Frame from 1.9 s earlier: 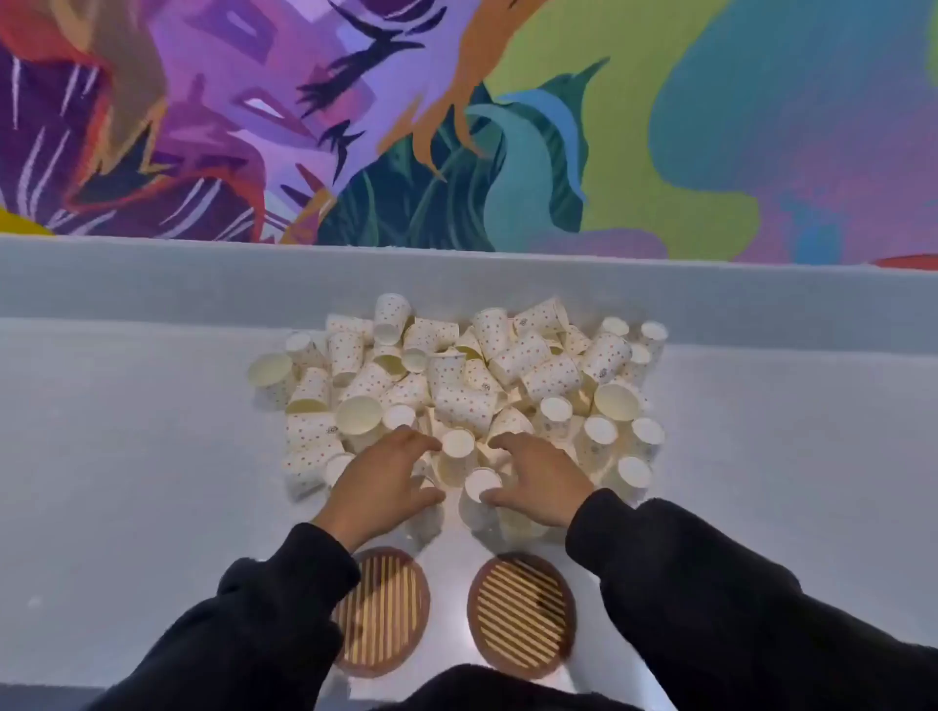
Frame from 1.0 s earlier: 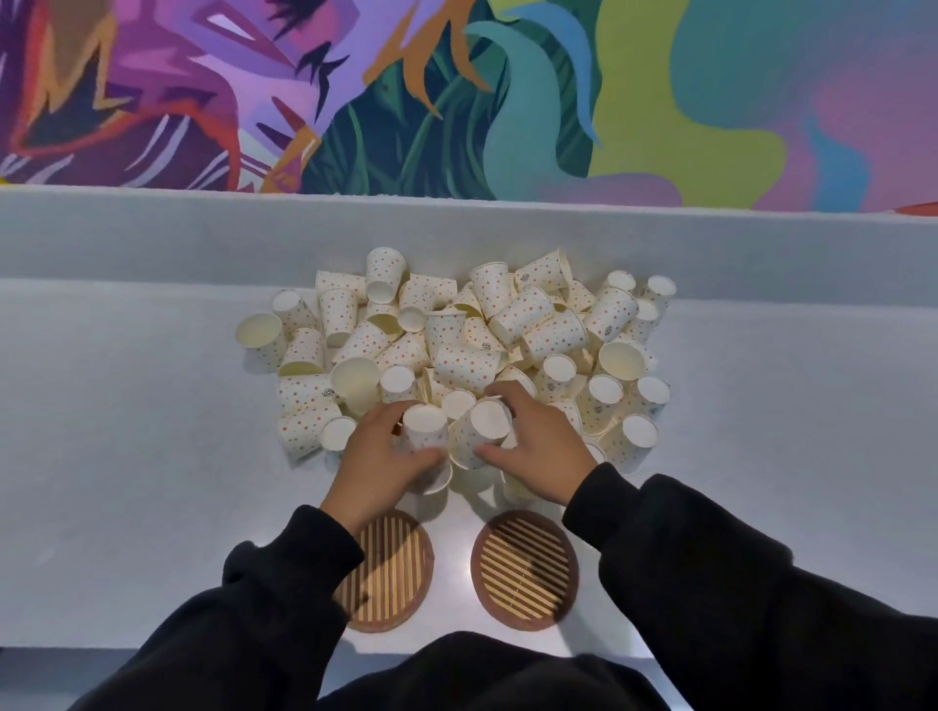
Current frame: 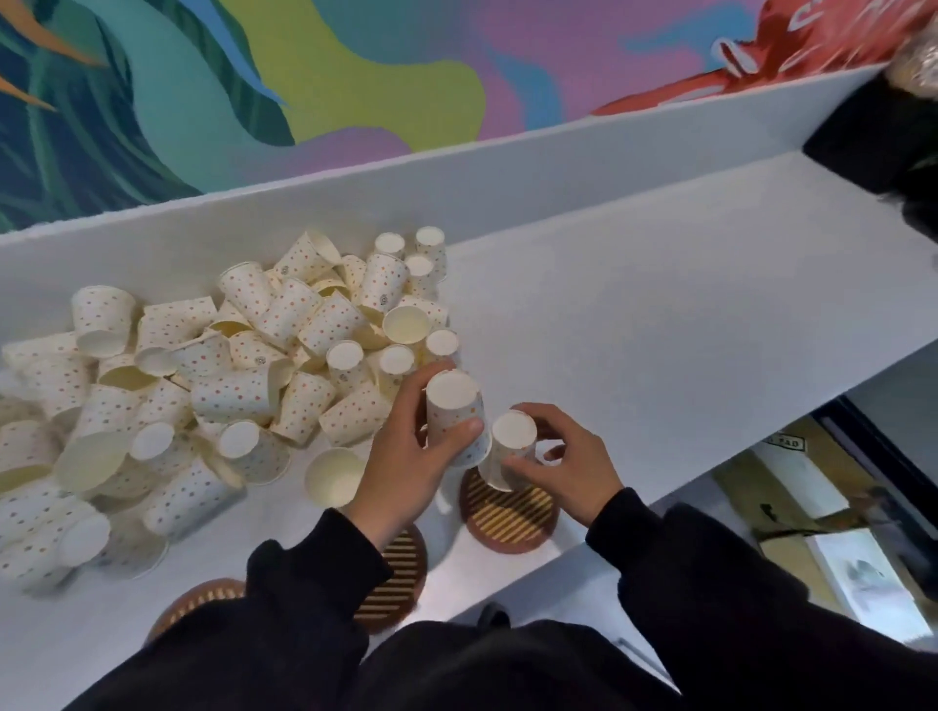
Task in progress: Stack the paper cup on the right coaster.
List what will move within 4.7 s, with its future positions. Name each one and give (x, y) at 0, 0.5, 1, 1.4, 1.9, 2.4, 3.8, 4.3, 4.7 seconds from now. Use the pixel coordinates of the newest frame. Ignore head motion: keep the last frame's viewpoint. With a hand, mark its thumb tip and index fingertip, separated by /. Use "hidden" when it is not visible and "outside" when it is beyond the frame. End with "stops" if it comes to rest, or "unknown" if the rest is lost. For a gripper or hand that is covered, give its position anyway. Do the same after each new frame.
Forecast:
dotted paper cup: (509, 449) (520, 480) (521, 495) hidden hidden hidden hidden hidden hidden
dotted paper cup: (456, 416) (473, 451) (525, 460) (541, 482) (521, 488) (522, 494) (522, 494) hidden hidden
dotted paper cup: (439, 399) (439, 399) (439, 399) (439, 399) (439, 399) (439, 399) (534, 441) (519, 493) (520, 498)
dotted paper cup: (397, 447) (397, 447) (397, 447) (397, 447) (397, 447) (397, 447) (465, 418) (503, 451) (513, 468)
left hand: (475, 422)/(452, 368) (490, 457)/(455, 413) (532, 481)/(503, 428) (549, 507)/(529, 452) (526, 518)/(517, 458) (481, 503)/(487, 443) (479, 428)/(438, 382) (515, 467)/(481, 416) (522, 486)/(496, 436)
right hand: (506, 463)/(514, 414) (513, 507)/(524, 453) (517, 516)/(522, 465) (519, 517)/(524, 466) (521, 525)/(523, 476) (545, 505)/(538, 467) (552, 449)/(550, 406) (527, 511)/(520, 457) (524, 518)/(517, 459)

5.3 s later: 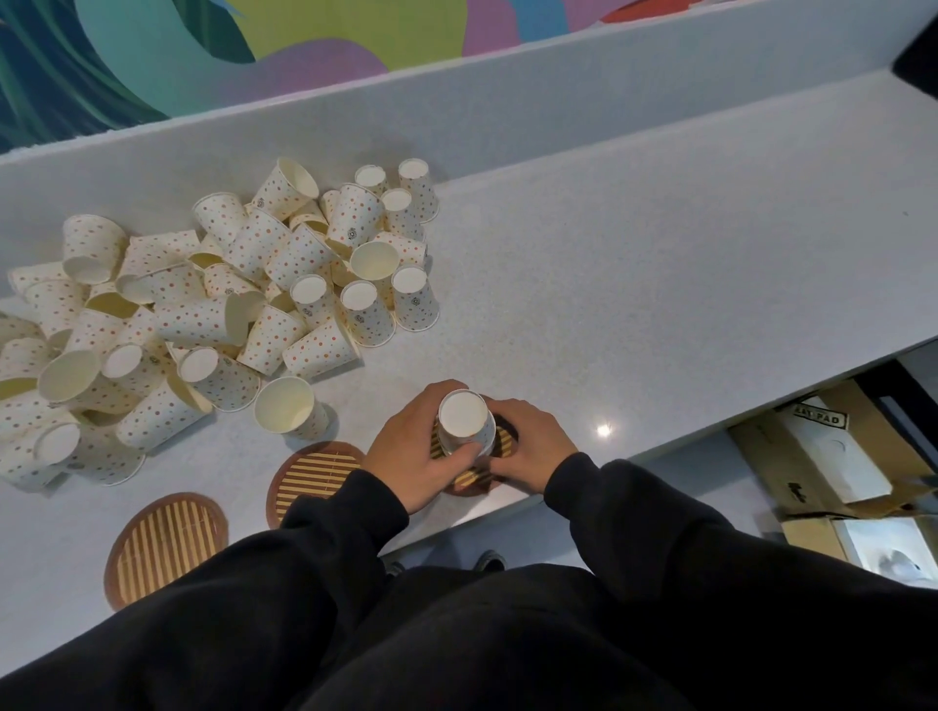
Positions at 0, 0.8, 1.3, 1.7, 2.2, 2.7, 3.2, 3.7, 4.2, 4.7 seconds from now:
dotted paper cup: (290, 409) (290, 409) (290, 409) (290, 409) (301, 418) (345, 359) (421, 362) (458, 423) (462, 437) hidden
dotted paper cup: (413, 298) (413, 298) (413, 298) (413, 298) (411, 298) (444, 305) (502, 336) (520, 334) (486, 380) (464, 420)
left hand: (479, 443)/(466, 392) (477, 460)/(464, 401) (471, 461)/(462, 401) (369, 393)/(366, 353) (291, 435)/(320, 375) (360, 394)/(330, 335) (445, 400)/(418, 348) (480, 452)/(453, 392) (487, 460)/(462, 403) (484, 462)/(458, 404)
right hand: (473, 460)/(470, 403) (471, 460)/(476, 405) (478, 465)/(474, 405) (475, 358)/(475, 325) (399, 315)/(414, 274) (444, 303)/(456, 279) (514, 332)/(521, 306) (535, 344)/(549, 296) (495, 390)/(505, 340) (462, 441)/(470, 385)

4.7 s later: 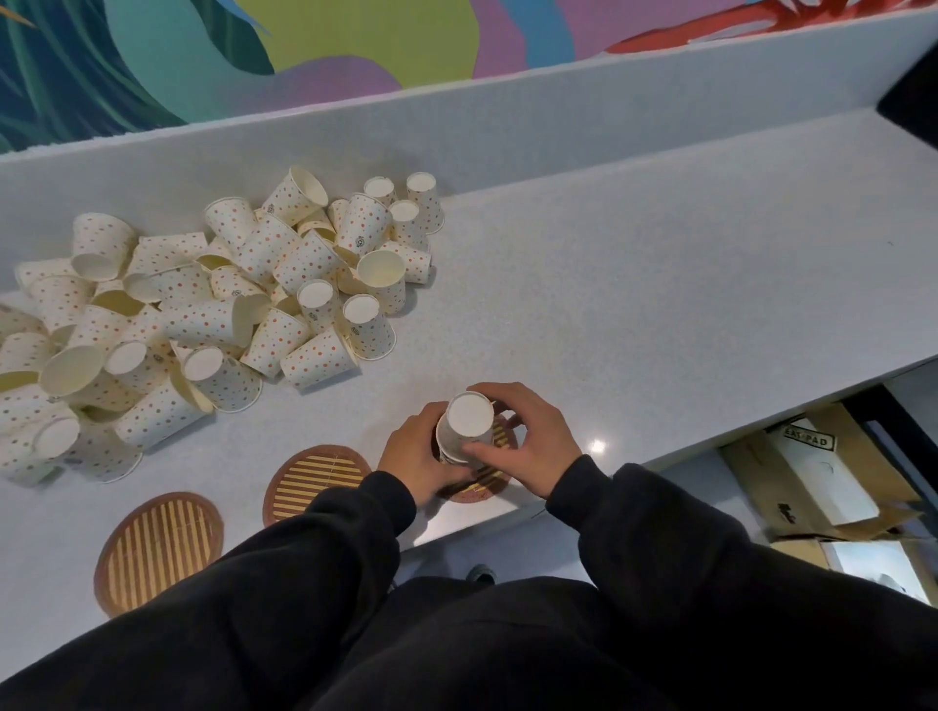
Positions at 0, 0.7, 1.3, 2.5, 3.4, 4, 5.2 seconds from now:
dotted paper cup: (366, 324) (366, 324) (366, 324) (362, 317) (467, 393) (465, 434) hidden
dotted paper cup: (319, 359) (319, 359) (319, 359) (300, 357) (397, 300) (429, 371) (470, 429)
left hand: (483, 470)/(459, 411) (482, 469)/(464, 408) (458, 465)/(452, 399) (311, 389)/(283, 347) (393, 310)/(393, 267) (430, 394)/(421, 330) (476, 465)/(469, 401)
right hand: (464, 446)/(472, 392) (462, 466)/(473, 409) (493, 458)/(486, 401) (363, 335)/(363, 287) (467, 420)/(482, 357) (453, 464)/(461, 396) (460, 463)/(467, 408)

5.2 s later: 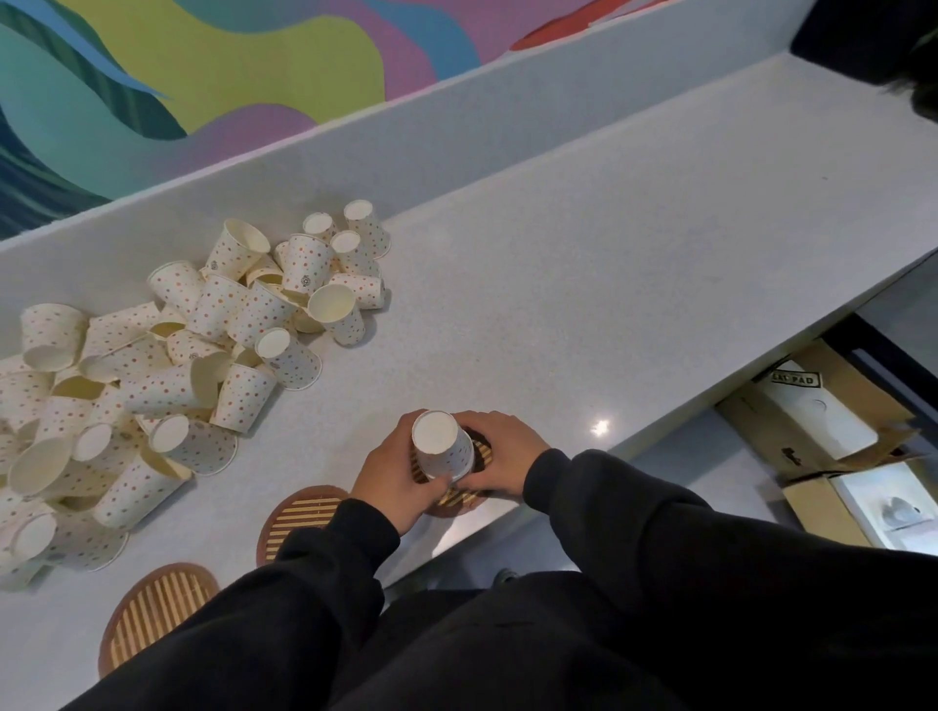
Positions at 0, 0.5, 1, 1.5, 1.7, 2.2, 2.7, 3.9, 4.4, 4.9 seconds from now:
dotted paper cup: (166, 388) (166, 388) (166, 388) (166, 388) (166, 388) (163, 389) (160, 390) (365, 320) (433, 399) (439, 449)
dotted paper cup: (192, 443) (192, 443) (192, 443) (192, 443) (192, 443) (192, 443) (192, 443) (280, 387) (329, 363) (383, 397)
left hand: (456, 478)/(436, 417) (464, 482)/(434, 419) (456, 479)/(431, 428) (421, 476)/(419, 429) (377, 448)/(377, 419) (180, 409)/(172, 388) (150, 434)/(119, 402) (259, 388)/(258, 355) (296, 355)/(305, 331) (372, 406)/(359, 359)
right hand: (440, 480)/(439, 423) (450, 481)/(442, 419) (452, 481)/(445, 423) (475, 473)/(455, 427) (495, 408)/(473, 383) (256, 332)/(258, 296) (161, 410)/(157, 357) (349, 342)/(371, 297) (426, 428)/(445, 368) (439, 465)/(445, 407)

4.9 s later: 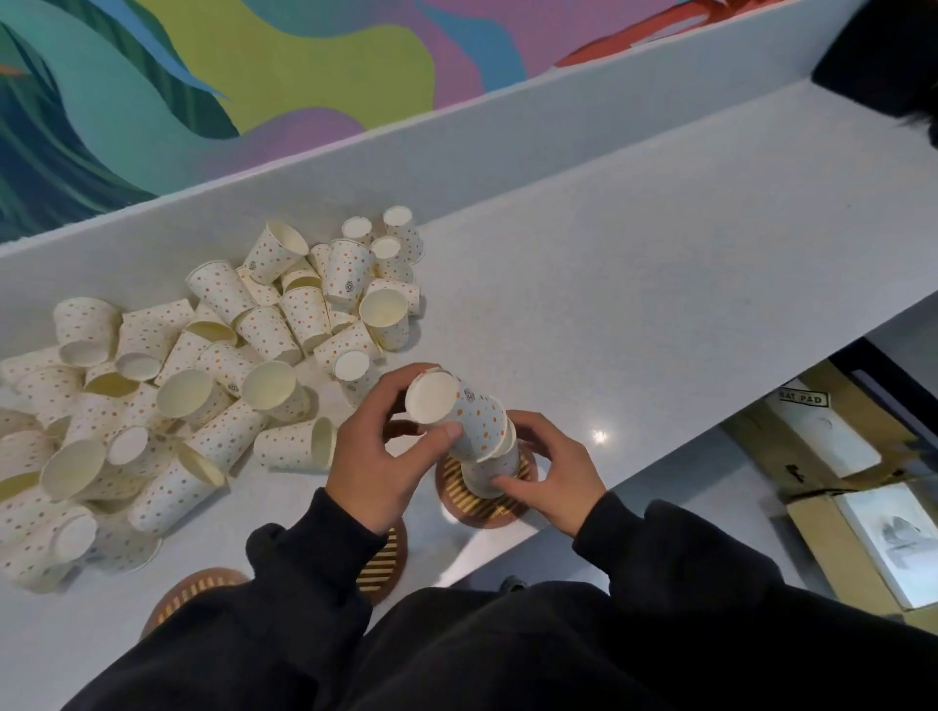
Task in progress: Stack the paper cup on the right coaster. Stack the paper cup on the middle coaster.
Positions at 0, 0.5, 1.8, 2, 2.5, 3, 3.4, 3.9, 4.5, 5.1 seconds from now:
dotted paper cup: (456, 412) (486, 440) (489, 452) (488, 453) stops
dotted paper cup: (296, 446) (296, 446) (296, 446) (296, 446) (296, 446) (296, 446) (296, 446) (257, 496) (282, 453) (502, 412)
dotted paper cup: (174, 490) (174, 490) (174, 490) (174, 490) (174, 490) (174, 490) (177, 490) (180, 490) (213, 468) (381, 388)
left hand: (450, 421)/(433, 373) (495, 455)/(475, 401) (507, 496)/(477, 434) (503, 493)/(474, 434) (502, 493)/(472, 433) (336, 459)/(336, 433) (199, 493)/(197, 474) (161, 528)/(130, 478) (196, 509)/(170, 459) (374, 413)/(350, 353)
right hand: (495, 479)/(499, 420) (491, 485)/(500, 428) (500, 493)/(498, 419) (498, 484)/(492, 427) (501, 494)/(493, 428) (518, 571)/(512, 539) (249, 531)/(266, 467) (242, 520)/(264, 466) (252, 479)/(280, 423) (491, 443)/(521, 381)

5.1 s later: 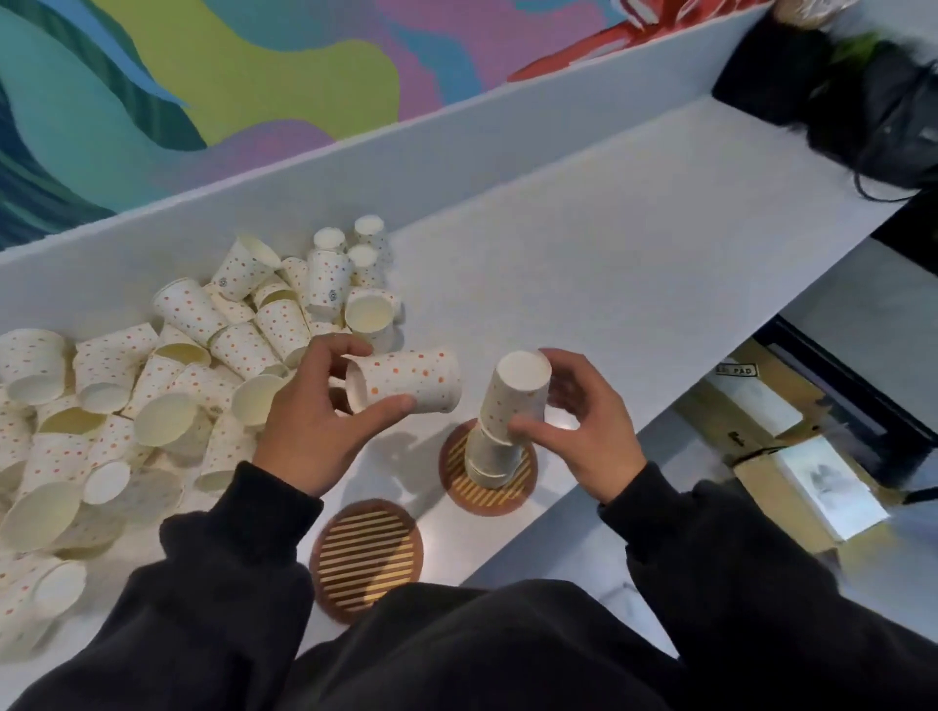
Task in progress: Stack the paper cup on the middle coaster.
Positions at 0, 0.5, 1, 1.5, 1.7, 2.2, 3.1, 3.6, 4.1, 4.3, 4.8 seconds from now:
dotted paper cup: (514, 394) (502, 450) (504, 459) hidden hidden hidden hidden hidden hidden hidden hidden
dotted paper cup: (403, 381) (490, 389) (503, 409) (510, 437) (507, 436) (504, 436) (492, 437) stops
dotted paper cup: (353, 386) (353, 386) (353, 386) (353, 386) (353, 386) (353, 386) (353, 386) (352, 381) (356, 408) (378, 443) (419, 499)
dotted paper cup: (259, 400) (259, 400) (259, 400) (259, 400) (259, 400) (259, 400) (259, 400) (272, 409) (286, 418) (290, 476) (352, 548)
left hand: (410, 401)/(370, 350) (496, 409)/(472, 346) (505, 428)/(500, 364) (520, 449)/(504, 392) (514, 457)/(502, 390) (515, 459)/(500, 388) (271, 466)/(256, 408) (261, 425)/(288, 365) (264, 457)/(258, 383) (301, 520)/(275, 457) (377, 579)/(346, 520)
right hand: (512, 422)/(533, 362) (506, 454)/(510, 400) (500, 473)/(504, 418) (502, 476)/(505, 420) (505, 477)/(505, 417) (504, 469)/(501, 417) (401, 542)/(399, 518) (326, 402)/(369, 365) (329, 420)/(364, 383) (355, 458)/(386, 416) (409, 527)/(436, 473)

